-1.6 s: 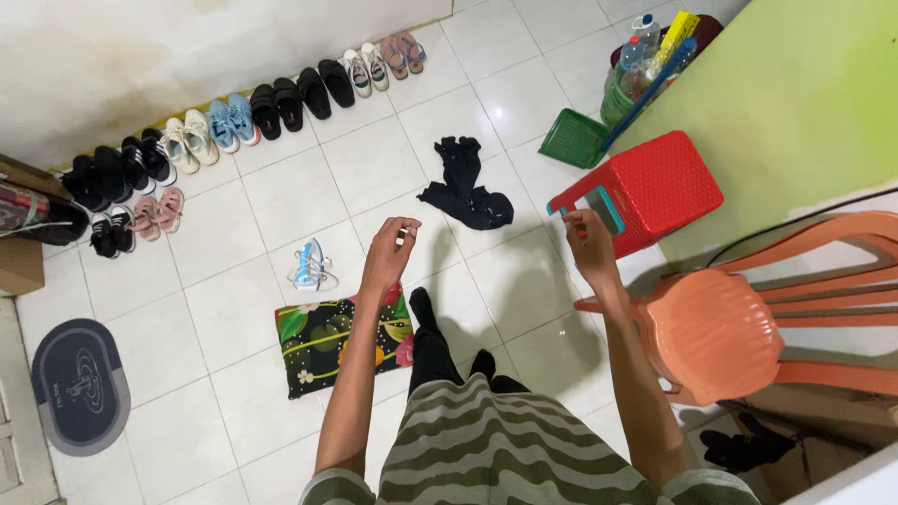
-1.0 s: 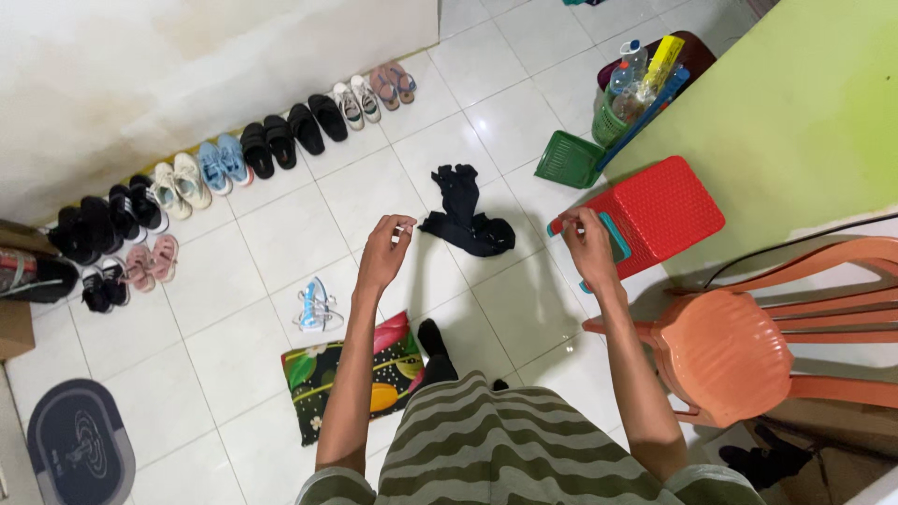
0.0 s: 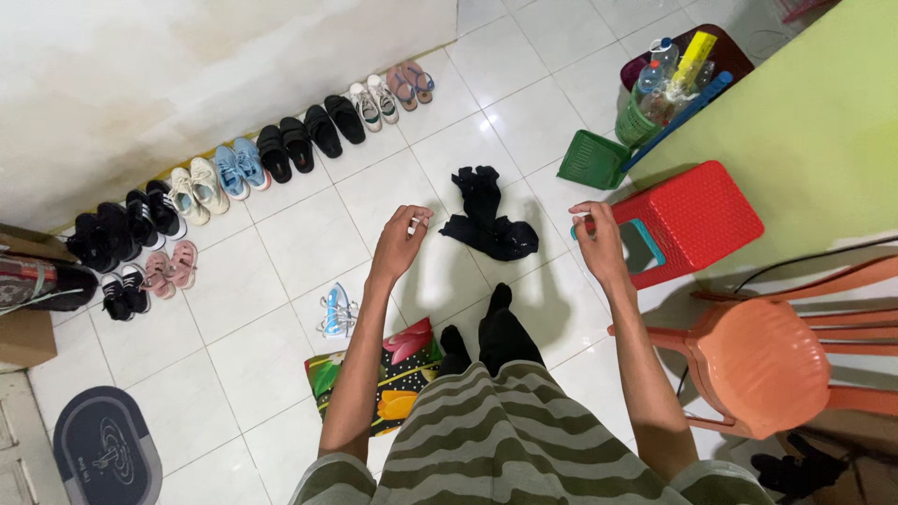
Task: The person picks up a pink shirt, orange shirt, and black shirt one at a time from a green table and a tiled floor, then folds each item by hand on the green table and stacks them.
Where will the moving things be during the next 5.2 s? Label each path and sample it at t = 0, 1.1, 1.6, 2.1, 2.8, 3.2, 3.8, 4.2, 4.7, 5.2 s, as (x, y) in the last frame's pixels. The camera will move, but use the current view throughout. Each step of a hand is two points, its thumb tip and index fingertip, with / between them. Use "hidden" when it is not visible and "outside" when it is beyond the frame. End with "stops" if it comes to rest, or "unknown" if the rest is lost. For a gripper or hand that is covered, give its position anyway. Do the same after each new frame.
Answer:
black shirt: (485, 219) (485, 219) (485, 219) (485, 219) (485, 219) (479, 139) (470, 99) (470, 54) (482, 44) (508, 35)
left hand: (427, 221)/(430, 217) (438, 124)/(434, 109) (426, 89)/(424, 73) (440, 85)/(440, 71) (435, 130)/(435, 119) (438, 136)/(438, 125) (442, 116)/(442, 104) (463, 97)/(445, 95) (482, 45)/(481, 53) (506, 21)/(512, 16)
right hand: (576, 220)/(573, 212) (545, 118)/(543, 100) (528, 84)/(530, 66) (505, 93)/(508, 79) (479, 148)/(480, 133) (482, 145)/(483, 137) (480, 110)/(485, 105) (481, 64)/(486, 60) (485, 44)/(488, 35) (550, 93)/(548, 105)

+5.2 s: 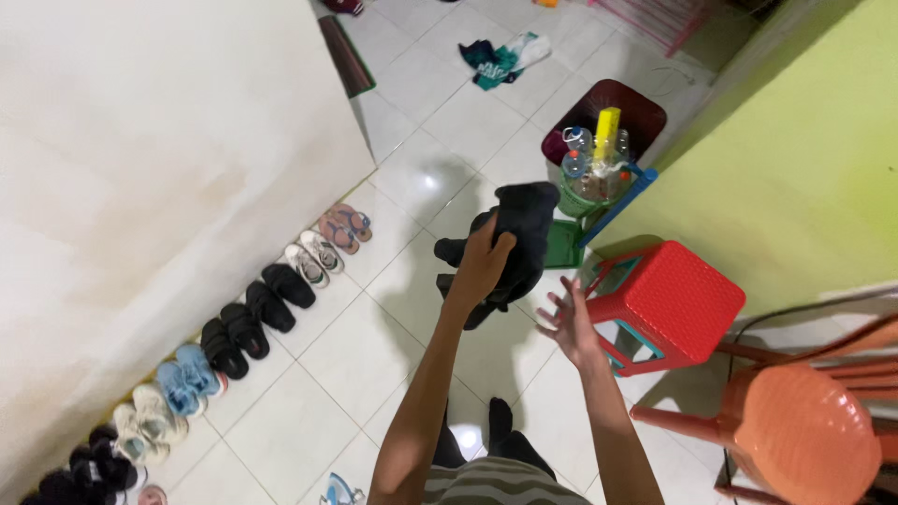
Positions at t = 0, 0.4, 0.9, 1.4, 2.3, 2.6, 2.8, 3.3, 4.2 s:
black shirt: (514, 245) (560, 244) (562, 269) (608, 297) (608, 437) (611, 472) (616, 503) outside outside
left hand: (508, 231)/(509, 211) (503, 201)/(515, 201) (526, 219)/(504, 218) (571, 232)/(570, 209) (668, 401)/(681, 389) (698, 466)/(711, 456) (729, 501)/outside outside outside
right hand: (575, 281)/(562, 276) (581, 252)/(554, 240) (593, 258)/(611, 238) (641, 297)/(676, 279) (642, 421)/(706, 414) (674, 459)/(743, 477) outside outside outside

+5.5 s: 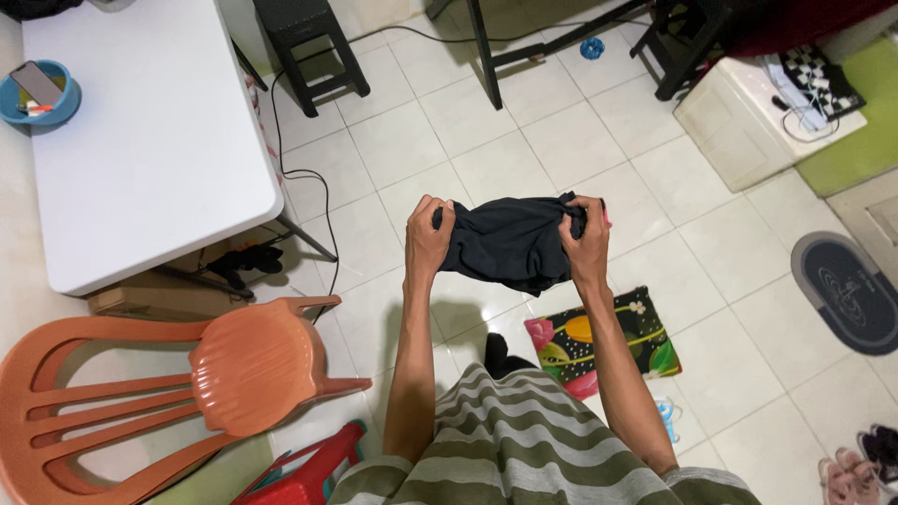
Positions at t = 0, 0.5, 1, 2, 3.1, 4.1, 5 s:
black shirt: (509, 243) (542, 174) (542, 121) (531, 38) outside outside outside
left hand: (451, 202)/(449, 218) (485, 134)/(482, 149) (492, 81)/(485, 95) (529, 7)/(518, 15) outside outside outside
right hand: (566, 216)/(573, 204) (597, 146)/(603, 135) (597, 96)/(600, 86) outside outside outside outside

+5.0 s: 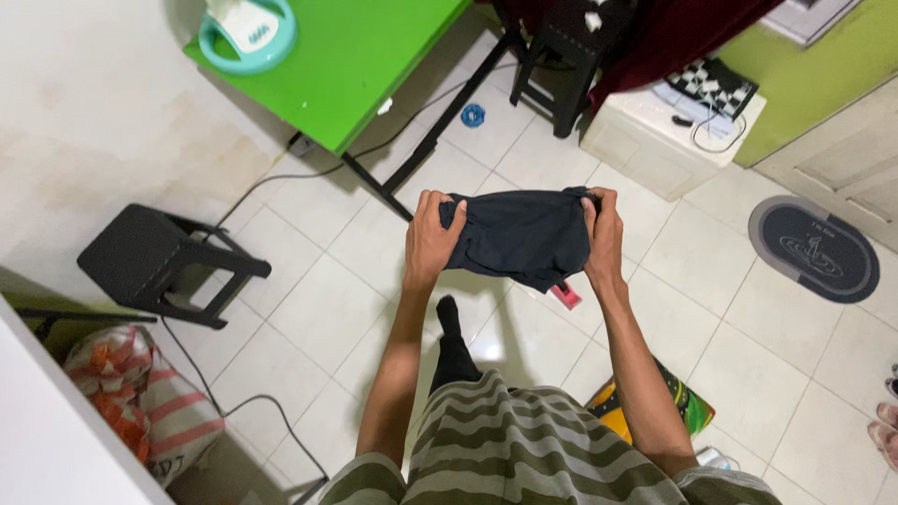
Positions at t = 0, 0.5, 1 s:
black shirt: (521, 237) (516, 154) (494, 98)
left hand: (463, 203)/(448, 206) (456, 117)/(444, 125) (430, 59)/(422, 68)
right hand: (586, 198)/(586, 197) (584, 114)/(584, 115) (557, 58)/(560, 61)

